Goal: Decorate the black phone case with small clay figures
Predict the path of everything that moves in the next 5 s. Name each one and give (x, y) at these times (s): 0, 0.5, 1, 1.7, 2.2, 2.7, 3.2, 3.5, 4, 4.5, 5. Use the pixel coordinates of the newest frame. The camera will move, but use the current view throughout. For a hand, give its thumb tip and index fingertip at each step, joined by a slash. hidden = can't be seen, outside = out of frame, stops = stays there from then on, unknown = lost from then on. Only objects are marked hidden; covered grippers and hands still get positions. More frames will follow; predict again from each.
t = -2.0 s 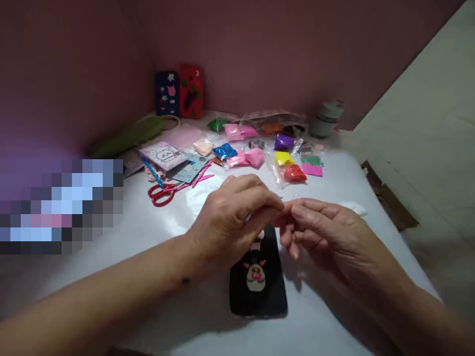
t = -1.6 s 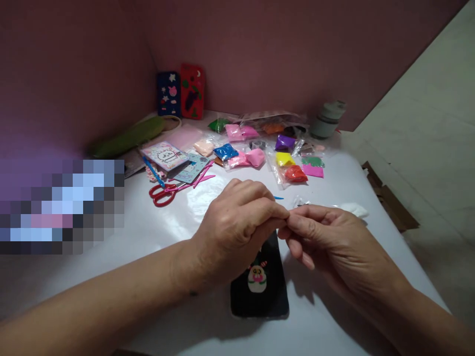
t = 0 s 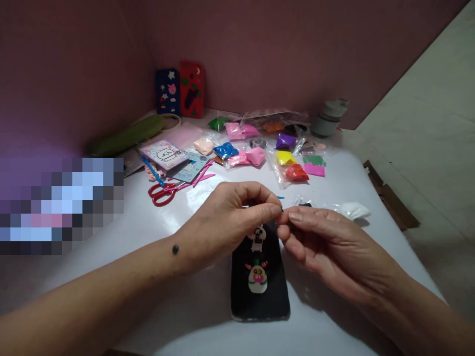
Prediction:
tiny bit of black clay: (283, 211) hidden hidden hidden (282, 215) hidden hidden hidden hidden (283, 200) hidden
left hand: (282, 212)/(281, 219) (275, 213)/(281, 219) (271, 210)/(274, 220) (279, 193)/(275, 216) (279, 196)/(277, 212) (283, 206)/(279, 217) (274, 212)/(279, 215) (276, 209)/(278, 218) (276, 198)/(276, 212) (278, 200)/(277, 212) (274, 193)/(270, 209)
right hand: (286, 214)/(283, 221) (281, 215)/(279, 227) (280, 218)/(275, 227) (284, 212)/(279, 210) (282, 214)/(279, 213) (286, 210)/(285, 223) (281, 217)/(282, 224) (281, 215)/(279, 222) (284, 212)/(279, 211) (290, 205)/(285, 202) (291, 209)/(284, 200)

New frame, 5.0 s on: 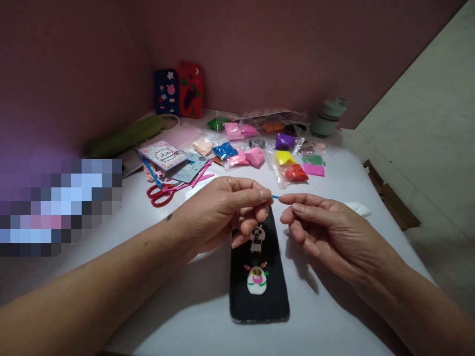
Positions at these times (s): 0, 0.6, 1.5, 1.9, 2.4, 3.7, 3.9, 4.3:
left hand: (273, 193)/(269, 208) (269, 205)/(268, 212) (263, 208)/(262, 212) (263, 208)/(262, 214) (262, 209)/(261, 213) (248, 190)/(252, 195) (244, 196)/(251, 195) (256, 209)/(256, 202)

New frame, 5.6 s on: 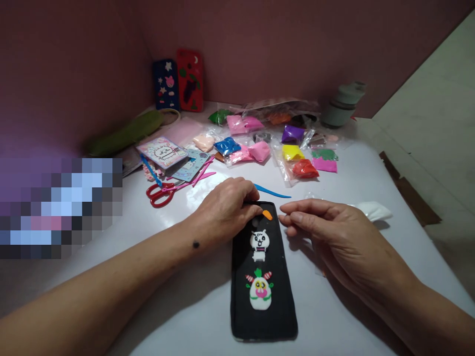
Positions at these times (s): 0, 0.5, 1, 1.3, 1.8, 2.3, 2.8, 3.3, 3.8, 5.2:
left hand: (256, 208)/(256, 203) (260, 210)/(255, 204) (248, 199)/(253, 202) (247, 204)/(252, 203) (245, 202)/(255, 205) (246, 205)/(255, 209) (245, 205)/(254, 208) (246, 204)/(254, 208) (245, 203)/(253, 208) (256, 203)/(265, 204)
right hand: (287, 213)/(281, 209) (285, 213)/(279, 209) (291, 210)/(281, 206) (286, 208)/(284, 206) (274, 219)/(261, 218) (273, 222)/(253, 216) (276, 221)/(257, 216) (279, 225)/(260, 223) (283, 226)/(264, 220) (290, 207)/(284, 193)

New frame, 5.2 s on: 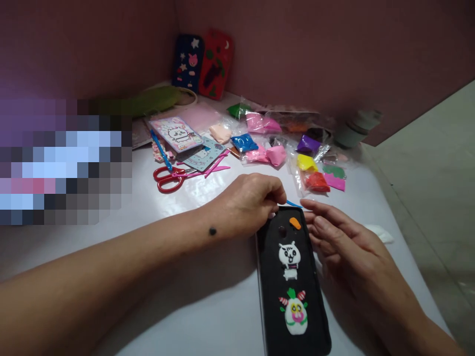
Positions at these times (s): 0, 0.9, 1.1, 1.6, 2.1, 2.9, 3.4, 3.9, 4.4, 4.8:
black phone case with clay figures: (291, 280) (308, 306) (319, 322) (322, 318) (320, 316) (321, 305) (317, 298) stops
pink sculpting tool: (217, 170) (217, 170) (217, 170) hidden hidden (287, 204) (273, 214) (274, 221) stops
left hand: (273, 207)/(283, 210) (236, 143)/(240, 149) (216, 159)/(215, 164) unknown
right hand: (313, 218)/(301, 202) (297, 240)/(292, 236) (298, 241)/(296, 240) (300, 239)/(297, 234) (300, 240)/(300, 237) (305, 246)/(308, 239) (301, 240)/(303, 236) (306, 245)/(319, 241) (304, 245)/(313, 239) (306, 247)/(313, 239)

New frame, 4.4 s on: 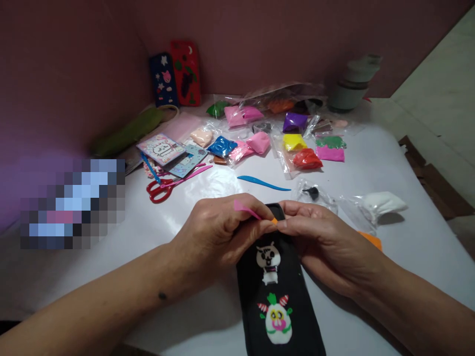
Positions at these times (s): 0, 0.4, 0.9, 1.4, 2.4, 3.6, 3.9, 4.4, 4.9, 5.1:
pink sculpting tool: (248, 210) (247, 208) (248, 209) (248, 208) (243, 205) (253, 213) (255, 213) (260, 217) (253, 212) (256, 213)
left hand: (268, 222)/(275, 229) (269, 221)/(275, 229) (269, 221)/(276, 227) (271, 221)/(274, 226) (271, 223)/(275, 230) (277, 225)/(279, 231) stops

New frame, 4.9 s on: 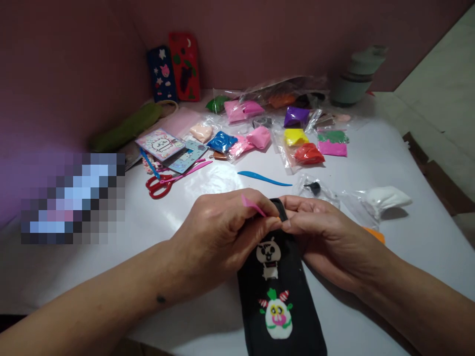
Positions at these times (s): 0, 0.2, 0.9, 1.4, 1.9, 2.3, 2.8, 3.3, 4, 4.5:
black phone case with clay figures: (275, 277) (275, 277) (276, 277) (275, 277) (275, 277) (275, 276) (276, 283) stops
pink sculpting tool: (254, 206) (257, 207) (253, 205) (258, 207) (249, 200) (248, 199) (242, 189) (239, 189) (242, 185) hidden
bag of white clay: (386, 198) (386, 198) (386, 198) (386, 198) (386, 198) (386, 198) (386, 198) (386, 198) (427, 205) (386, 205)
left hand: (276, 217)/(282, 224) (279, 217)/(281, 224) (276, 219)/(279, 225) (278, 220)/(277, 224) (275, 215)/(278, 220) (272, 213)/(273, 220) (237, 201)/(231, 204) (223, 193)/(225, 193) (238, 185)/(240, 192) (269, 203)/(276, 210)
right hand: (280, 230)/(284, 220) (280, 231)/(287, 220) (280, 230)/(279, 216) (278, 231)/(286, 222) (278, 229)/(282, 221) (278, 231)/(279, 218) (287, 193)/(276, 197) (402, 189)/(377, 161) (431, 209)/(397, 183) (384, 208)/(369, 174)

